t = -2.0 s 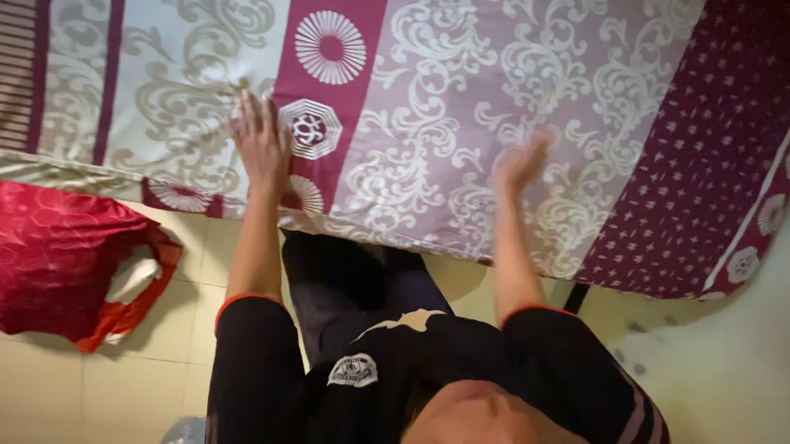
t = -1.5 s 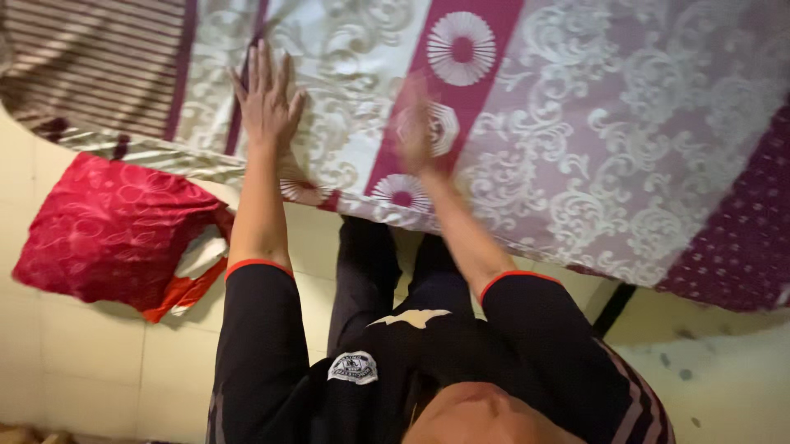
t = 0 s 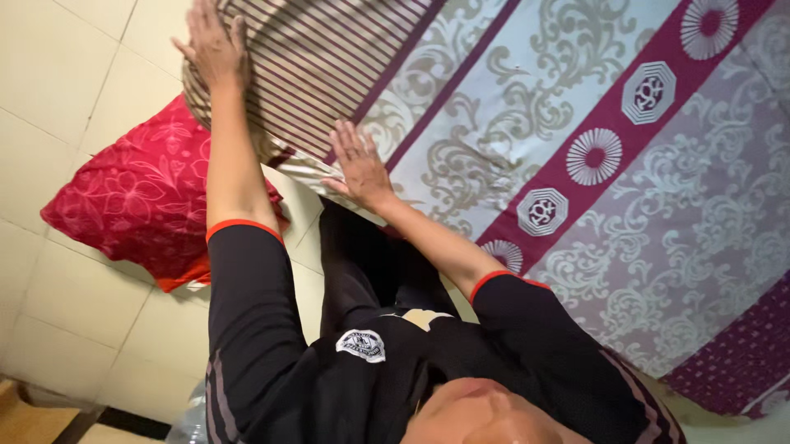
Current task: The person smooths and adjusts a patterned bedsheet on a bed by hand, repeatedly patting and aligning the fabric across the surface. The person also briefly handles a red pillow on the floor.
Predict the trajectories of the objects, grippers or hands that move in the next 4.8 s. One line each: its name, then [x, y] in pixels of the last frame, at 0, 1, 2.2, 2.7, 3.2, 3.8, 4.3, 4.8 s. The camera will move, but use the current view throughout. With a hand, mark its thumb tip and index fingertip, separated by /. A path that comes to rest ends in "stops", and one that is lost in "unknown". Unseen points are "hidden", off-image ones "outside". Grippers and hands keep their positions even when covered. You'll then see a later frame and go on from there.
purple and white patterned bedsheet: [555, 142] [512, 120] [607, 75] [559, 81] [522, 104] [505, 29] [477, 3] outside
left hand: [239, 22]/outside [201, 38]/[204, 35] [255, 16]/outside [258, 13]/outside outside outside outside outside
right hand: [324, 180]/[335, 132] [268, 151]/[262, 124] [406, 74]/[435, 50] [371, 59]/[413, 54] [379, 61]/[413, 58] outside outside outside

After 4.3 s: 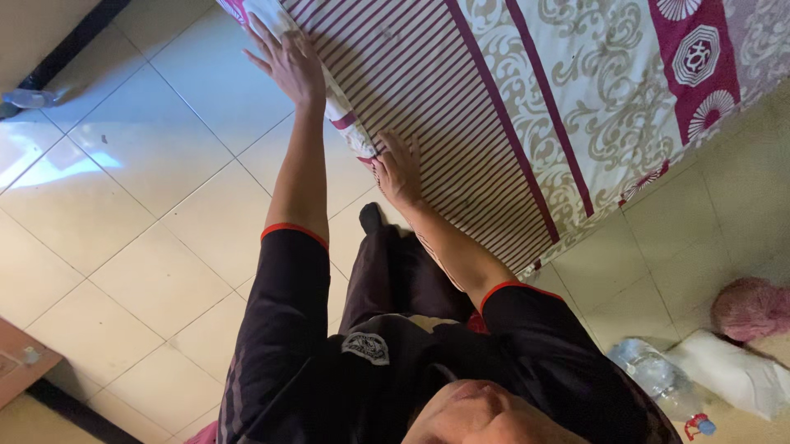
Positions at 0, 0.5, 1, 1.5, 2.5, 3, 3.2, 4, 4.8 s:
purple and white patterned bedsheet: [543, 99] [546, 87] [533, 39] outside outside outside outside outside [410, 3]
left hand: [304, 34]/[294, 36] [286, 48]/[276, 47] [303, 26]/outside outside outside outside outside [269, 11]/outside [339, 76]/[370, 53]
right hand: [373, 162]/[381, 159] [366, 173]/[369, 169] [353, 126]/[361, 92] [333, 32]/[358, 7] [290, 32]/[303, 3] [266, 18]/[272, 16] [257, 10]/[253, 4] [313, 75]/[339, 47] [372, 84]/[402, 66]

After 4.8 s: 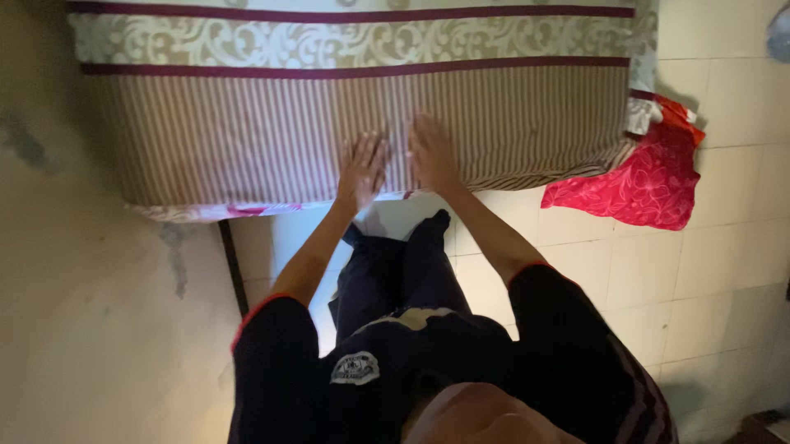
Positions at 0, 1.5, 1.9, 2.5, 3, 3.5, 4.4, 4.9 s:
purple and white patterned bedsheet: [370, 92] [427, 68] [420, 46] [469, 31] [478, 45] [479, 68] [517, 86] [496, 84]
left hand: [382, 175]/[381, 143] [489, 132]/[477, 101] [486, 134]/[474, 102] [525, 121]/[497, 110] [541, 122]/[514, 115] [584, 132]/[575, 109] [633, 133]/[625, 108] [623, 151]/[631, 130]
right hand: [405, 156]/[408, 126] [553, 117]/[567, 87] [583, 116]/[601, 91] [615, 94]/[635, 64] [606, 113]/[610, 84] [629, 102]/[641, 99] [646, 102]/[650, 97] [630, 63]/[626, 66]

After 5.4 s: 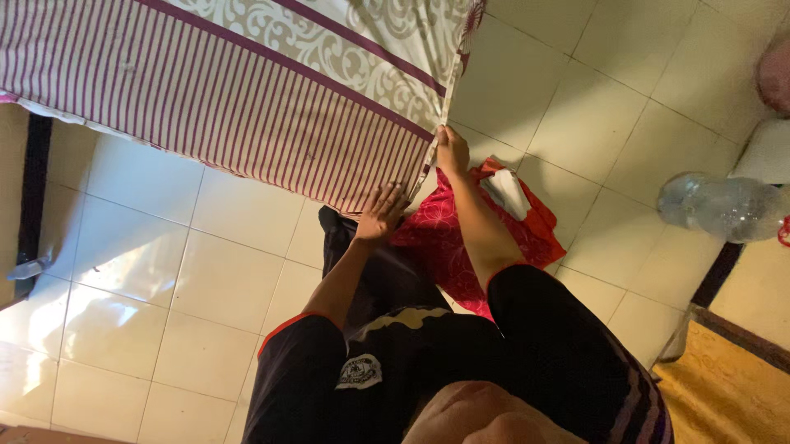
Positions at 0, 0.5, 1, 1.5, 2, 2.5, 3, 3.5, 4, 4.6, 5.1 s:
purple and white patterned bedsheet: [278, 74] [278, 77] [269, 58] [257, 19] [278, 12] [287, 4] outside outside outside outside outside
left hand: [399, 213]/[405, 196] [394, 213]/[404, 196] [369, 171]/[353, 143] [366, 167]/[349, 138] [367, 117]/[344, 93] [370, 68]/[341, 54] [372, 66]/[342, 51] [371, 74]/[342, 58] outside outside outside
right hand: [443, 125]/[443, 128] [457, 89]/[459, 93] [434, 68]/[439, 54] [467, 43]/[472, 44] outside outside outside outside outside outside outside

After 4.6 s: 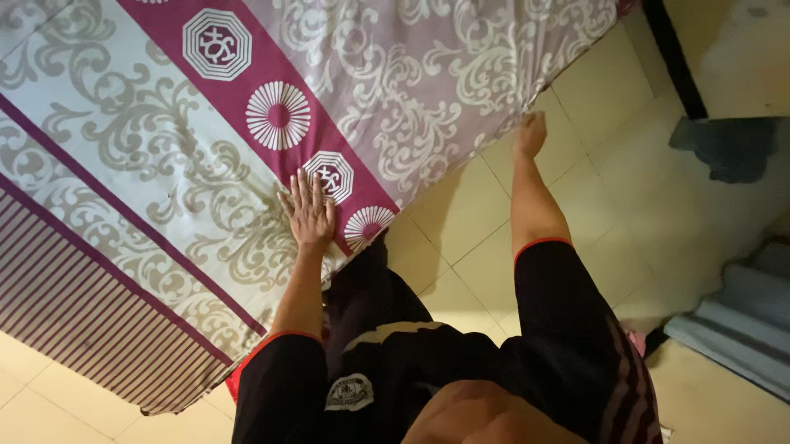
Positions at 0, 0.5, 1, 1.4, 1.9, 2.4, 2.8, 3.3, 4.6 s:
purple and white patterned bedsheet: [265, 142] [275, 90] [292, 74] [349, 72] [396, 63] [420, 39] [406, 21] outside outside
left hand: [330, 199]/[314, 174] [329, 201]/[312, 177] [329, 199]/[311, 174] [405, 116]/[381, 94] [466, 61]/[448, 29] [463, 62]/[445, 35] [459, 65]/[440, 40] [460, 71]/[441, 45] outside
right hand: [536, 107]/[536, 109] [563, 74]/[563, 77] [600, 42]/[599, 54] outside/[625, 1] outside outside outside outside outside

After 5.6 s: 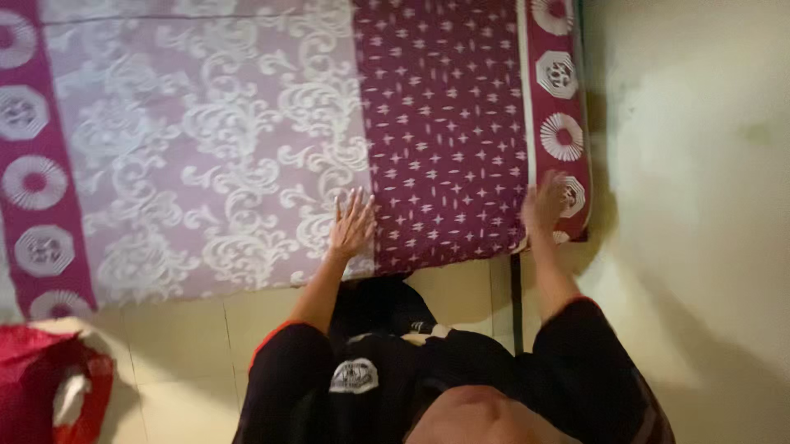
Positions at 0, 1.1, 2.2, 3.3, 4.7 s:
purple and white patterned bedsheet: [290, 148] [186, 135] stops
left hand: [374, 223]/[370, 195] [279, 216]/[268, 190] [238, 258]/[208, 239] [99, 410]/[58, 417] outside
right hand: [527, 183]/[549, 170] [342, 198]/[348, 170] [287, 190]/[286, 160] [73, 335]/[43, 316] outside

